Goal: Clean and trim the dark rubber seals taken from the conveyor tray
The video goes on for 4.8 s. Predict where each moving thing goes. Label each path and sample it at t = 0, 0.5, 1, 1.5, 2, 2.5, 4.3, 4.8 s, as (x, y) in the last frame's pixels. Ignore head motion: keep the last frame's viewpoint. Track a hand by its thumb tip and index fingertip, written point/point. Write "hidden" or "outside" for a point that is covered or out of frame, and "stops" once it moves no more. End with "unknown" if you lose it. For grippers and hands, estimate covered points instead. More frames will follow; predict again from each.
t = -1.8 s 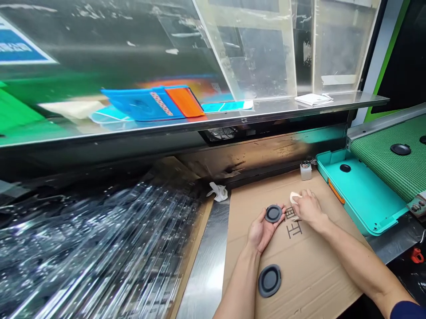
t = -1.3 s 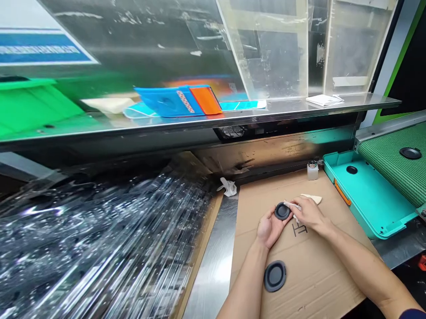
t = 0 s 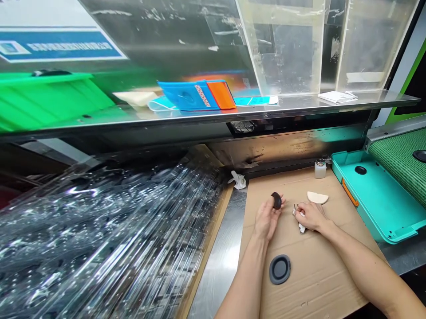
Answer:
dark oval rubber seal: (421, 156) (421, 156) (421, 156) (421, 156) (421, 156) (383, 164) hidden hidden
left hand: (273, 198)/(274, 194) (285, 207)/(273, 194) (281, 205)/(273, 195) (274, 200)/(271, 192) (373, 163)/(368, 156) (386, 162)/(371, 161) unknown

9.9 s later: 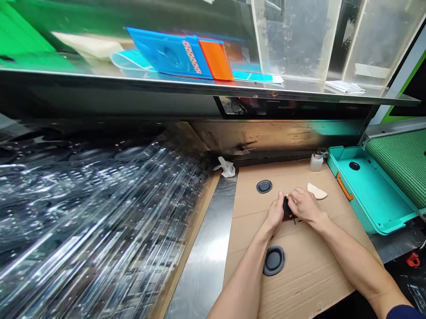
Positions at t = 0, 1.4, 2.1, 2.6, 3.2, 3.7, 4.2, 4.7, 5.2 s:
dark oval rubber seal: hidden (278, 206) (282, 203) (283, 202) (287, 204) (282, 201) (275, 199) (277, 201) (278, 196)
cream half-round sponge: (317, 191) (317, 191) (317, 191) (317, 191) (317, 191) (317, 191) (309, 190) (285, 195) (278, 202)
small white cloth: hidden hidden (291, 196) (294, 215) (297, 208) (296, 226) (321, 218) stops
right hand: (289, 197)/(288, 199) (279, 206)/(277, 208) (288, 195)/(285, 196) (286, 197)/(282, 199) (291, 195)/(288, 195) (284, 210)/(283, 212) (306, 194)/(305, 186) (280, 202)/(279, 192) (278, 213)/(272, 205)

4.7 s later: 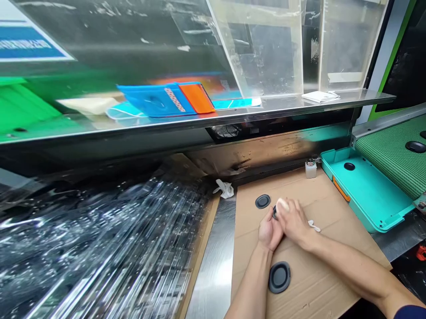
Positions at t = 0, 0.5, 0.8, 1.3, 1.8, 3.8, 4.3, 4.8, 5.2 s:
dark oval rubber seal: (276, 213) (275, 208) (275, 211) (272, 209) (271, 207) hidden hidden hidden (260, 274)
dark oval rubber seal: (415, 146) (415, 146) (415, 146) (415, 146) (415, 146) (415, 146) (415, 146) (345, 170) (263, 210)
cream half-round sponge: (282, 206) (275, 214) (284, 208) (305, 194) (310, 197) stops
small white cloth: (314, 226) (314, 226) (314, 226) (314, 226) (292, 223) hidden hidden hidden (305, 213)
right hand: (277, 214)/(276, 204) (276, 225)/(269, 218) (285, 215)/(281, 209) (294, 209)/(296, 207) (292, 214)/(294, 216) (287, 218)/(289, 213) unknown

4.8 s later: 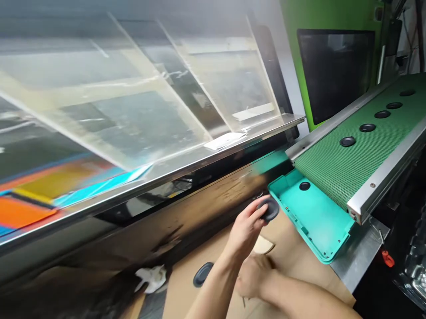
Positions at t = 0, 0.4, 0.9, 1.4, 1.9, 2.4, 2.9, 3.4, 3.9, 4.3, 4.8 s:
dark oval rubber seal: (268, 209) (187, 300) (203, 288) (202, 290) (212, 289) (208, 286) (208, 285) (213, 282) (215, 282) stops
cream half-round sponge: (264, 245) (264, 245) (264, 245) (264, 245) (210, 280) (199, 281) (197, 284) (200, 307) (194, 287) (193, 297) (198, 284)
small white cloth: hidden (235, 286) (207, 295) (232, 307) hidden hidden hidden hidden hidden hidden outside
left hand: (269, 206)/(271, 198) (188, 294)/(190, 288) (203, 283)/(208, 273) (192, 284)/(206, 269) (203, 279)/(220, 265) (202, 279)/(215, 267) (202, 277)/(215, 273) (204, 278)/(215, 267) (207, 275)/(217, 269) (209, 275)/(217, 271) (207, 279)/(218, 272)

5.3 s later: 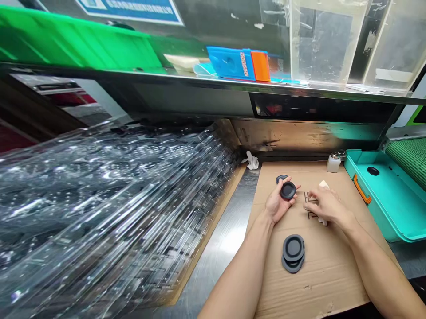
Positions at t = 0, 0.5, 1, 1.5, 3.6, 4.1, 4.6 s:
dark oval rubber seal: (288, 191) (295, 194) (296, 195) (294, 198) hidden hidden (296, 204)
small white cloth: (322, 220) (309, 194) (307, 198) (304, 194) hidden hidden hidden
left hand: (284, 178)/(292, 178) (308, 200)/(303, 187) (305, 203)/(300, 190) (292, 181)/(302, 193) unknown
right hand: (309, 201)/(312, 197) (309, 194)/(308, 199) (305, 199)/(304, 205) (306, 190)/(303, 192) unknown

